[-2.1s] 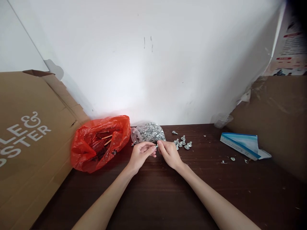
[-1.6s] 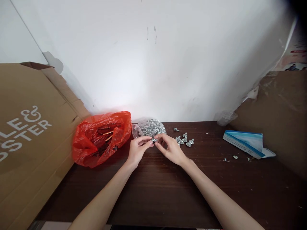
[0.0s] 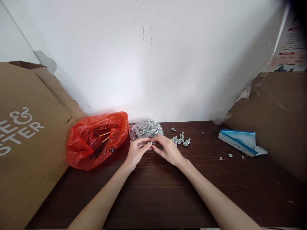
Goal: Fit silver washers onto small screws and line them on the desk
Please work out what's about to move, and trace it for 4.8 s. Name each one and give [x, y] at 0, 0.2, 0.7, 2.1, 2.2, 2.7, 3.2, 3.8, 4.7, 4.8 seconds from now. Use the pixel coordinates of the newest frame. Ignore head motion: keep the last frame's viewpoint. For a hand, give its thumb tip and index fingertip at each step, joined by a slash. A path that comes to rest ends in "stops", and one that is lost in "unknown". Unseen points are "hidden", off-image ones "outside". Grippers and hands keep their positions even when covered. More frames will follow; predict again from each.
right hand: [154, 145]/[151, 143] [154, 144]/[151, 142] [155, 144]/[151, 142] [155, 144]/[151, 142] [155, 144]/[151, 142] [152, 145]/[149, 142] [152, 143]/[152, 145] [154, 139]/[157, 151] [152, 140]/[154, 149] [153, 140]/[154, 149]

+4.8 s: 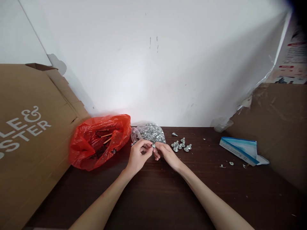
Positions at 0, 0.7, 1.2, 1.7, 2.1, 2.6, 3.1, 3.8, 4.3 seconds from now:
small silver screw with washer: [154, 146] [151, 146] [156, 148] [166, 138] [154, 146] [178, 131] [179, 138] [179, 140] hidden
left hand: [152, 149]/[153, 145] [151, 148]/[153, 144] [155, 150]/[155, 149] [146, 140]/[146, 140] [152, 146]/[153, 145] [138, 143]/[142, 138] [141, 143]/[145, 140] [142, 144]/[147, 142] [143, 144]/[148, 143]
right hand: [155, 143]/[156, 152] [156, 144]/[156, 149] [158, 144]/[163, 152] [165, 138]/[164, 142] [153, 149]/[152, 145] [178, 132]/[177, 129] [178, 135]/[180, 136] [179, 134]/[177, 134] [173, 137]/[172, 140]

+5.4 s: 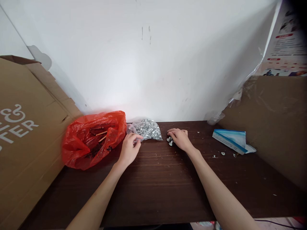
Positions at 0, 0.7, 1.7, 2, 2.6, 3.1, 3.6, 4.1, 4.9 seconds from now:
small silver screw with washer: [169, 132] hidden [148, 141] [150, 140] [148, 140] [148, 140] [149, 140] [148, 140] [147, 143]
left hand: [139, 140]/[143, 140] [146, 139]/[146, 134] stops
right hand: [170, 132]/[168, 137] [150, 146]/[142, 144] [149, 142]/[149, 140] [149, 142]/[149, 139] [149, 142]/[149, 142] [149, 142]/[148, 140] [149, 143]/[149, 141] [149, 142]/[148, 141] [149, 142]/[148, 145]

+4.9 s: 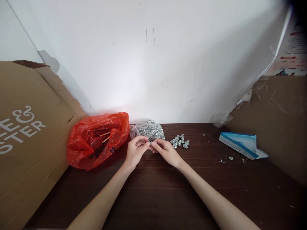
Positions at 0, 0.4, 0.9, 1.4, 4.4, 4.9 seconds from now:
right hand: [152, 143]/[151, 146] [152, 144]/[151, 143] [153, 143]/[152, 142] [153, 143]/[153, 141] stops

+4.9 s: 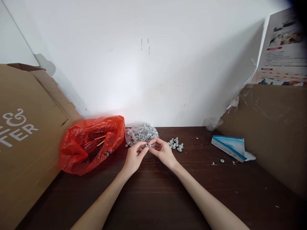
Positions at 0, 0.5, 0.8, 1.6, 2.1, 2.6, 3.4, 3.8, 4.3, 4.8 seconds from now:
small silver screw with washer: [149, 146] [148, 148] [147, 147] [148, 148] [146, 149] stops
left hand: [149, 148]/[149, 144] [148, 149]/[148, 146] [148, 149]/[147, 146] [147, 149]/[147, 145] [147, 152]/[148, 147] [145, 153]/[145, 152] stops
right hand: [148, 148]/[150, 145] [149, 148]/[147, 148] [148, 146]/[148, 147] [149, 150]/[147, 148] [148, 151]/[146, 149] [146, 148]/[147, 148] [146, 150]/[149, 156] [146, 149]/[149, 156] [147, 151]/[148, 153] [147, 149]/[149, 152]

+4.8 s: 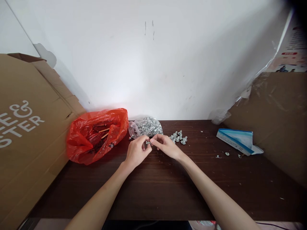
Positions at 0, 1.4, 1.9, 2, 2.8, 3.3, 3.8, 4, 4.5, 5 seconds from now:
right hand: [150, 141]/[152, 144] [151, 141]/[151, 145] [152, 144]/[151, 139] [152, 143]/[151, 138] [152, 143]/[150, 137] [152, 141]/[151, 142] [151, 141]/[150, 142] [151, 143]/[149, 140] [150, 141]/[152, 139] [151, 140]/[155, 147]

